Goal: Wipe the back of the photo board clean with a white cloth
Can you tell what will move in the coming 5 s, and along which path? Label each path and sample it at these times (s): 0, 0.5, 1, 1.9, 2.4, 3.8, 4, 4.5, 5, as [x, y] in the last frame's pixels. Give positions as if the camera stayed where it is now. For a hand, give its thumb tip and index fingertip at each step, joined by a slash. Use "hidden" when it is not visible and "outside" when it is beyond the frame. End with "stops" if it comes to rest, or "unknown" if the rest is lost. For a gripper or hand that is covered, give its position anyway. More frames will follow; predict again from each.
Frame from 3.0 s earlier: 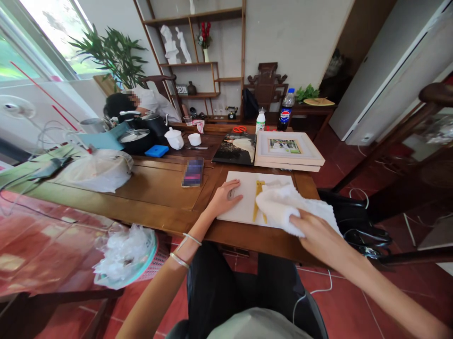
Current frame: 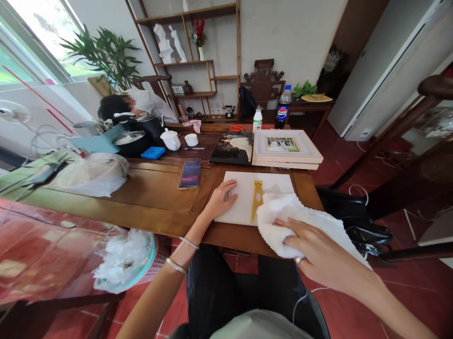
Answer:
white cloth: [297, 224] [288, 195] [279, 209] [296, 190] [291, 179] [277, 187] [275, 186] [275, 190] [256, 209]
left hand: [236, 195]/[240, 185] [236, 195]/[240, 185] [236, 195]/[240, 185] [236, 195]/[240, 185] [236, 195]/[239, 185] [236, 195]/[240, 184] [236, 195]/[240, 185] [236, 194]/[240, 184] [232, 186]/[240, 183]
right hand: [307, 254]/[285, 251] [281, 209]/[267, 202] [275, 218]/[262, 215] [300, 208]/[284, 203] [291, 199]/[277, 196] [269, 198]/[258, 191] [265, 198]/[251, 191] [264, 206]/[249, 197] [262, 230]/[244, 230]

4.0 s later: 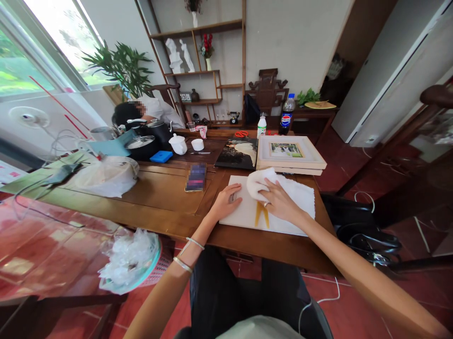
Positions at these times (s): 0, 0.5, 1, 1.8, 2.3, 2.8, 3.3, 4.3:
white cloth: [278, 190] [278, 194] [259, 212] [254, 179] [302, 225] [291, 193] [297, 197] [277, 191]
left hand: [241, 199]/[244, 189] [241, 198]/[244, 188] [237, 190]/[244, 187] [239, 197]/[245, 191] [240, 197]/[245, 191] [240, 197]/[245, 190] [240, 197]/[245, 190] [235, 189]/[243, 182]
right hand: [269, 202]/[255, 195] [268, 210]/[253, 201] [266, 233]/[248, 233] [244, 181]/[241, 179] [311, 244]/[291, 236] [289, 207]/[274, 202] [300, 215]/[288, 214] [261, 209]/[250, 201]

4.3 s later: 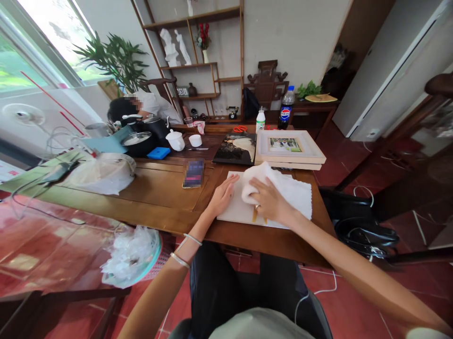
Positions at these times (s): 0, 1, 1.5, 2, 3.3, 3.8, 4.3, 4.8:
white cloth: [275, 186] [248, 175] [294, 195] [294, 183] [265, 210] [250, 175] [291, 179] [294, 195]
left hand: [233, 184]/[241, 177] [239, 194]/[243, 188] [239, 194]/[244, 188] [240, 194]/[244, 187] [237, 188]/[242, 183] [240, 195]/[242, 188] stops
right hand: [259, 204]/[248, 197] [245, 184]/[233, 180] [302, 215]/[283, 210] [285, 193]/[276, 189] [267, 232]/[253, 235] [252, 184]/[240, 180] [289, 191]/[277, 183] [307, 213]/[288, 208]

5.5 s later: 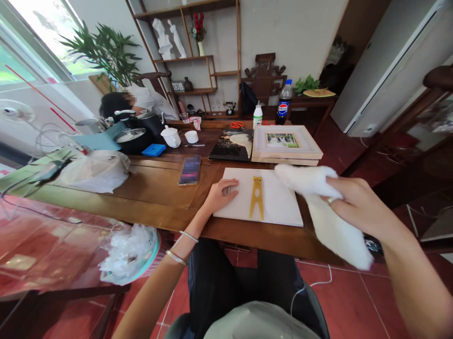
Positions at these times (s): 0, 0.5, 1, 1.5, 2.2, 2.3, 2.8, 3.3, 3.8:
white cloth: [324, 202] [275, 183] [280, 201] [257, 177] [300, 193] [300, 191] [279, 201] [293, 211] [310, 224]
photo board with white back and yellow stand: [258, 195] [258, 195] [257, 193] [258, 194] [258, 194] [258, 192] [253, 197] [252, 200] [252, 203]
left hand: [238, 191]/[241, 185] [234, 185]/[237, 173] [238, 190]/[242, 183] [210, 184]/[211, 178] [211, 191]/[214, 189] [209, 190]/[212, 188] [201, 200]/[208, 190] [230, 220]/[229, 203] [227, 229]/[222, 215]
right hand: [338, 207]/[326, 210] [257, 193]/[247, 189] [278, 216]/[267, 217] [239, 186]/[233, 184] [297, 214]/[286, 214] [297, 214]/[288, 215] [271, 224]/[261, 226] unknown

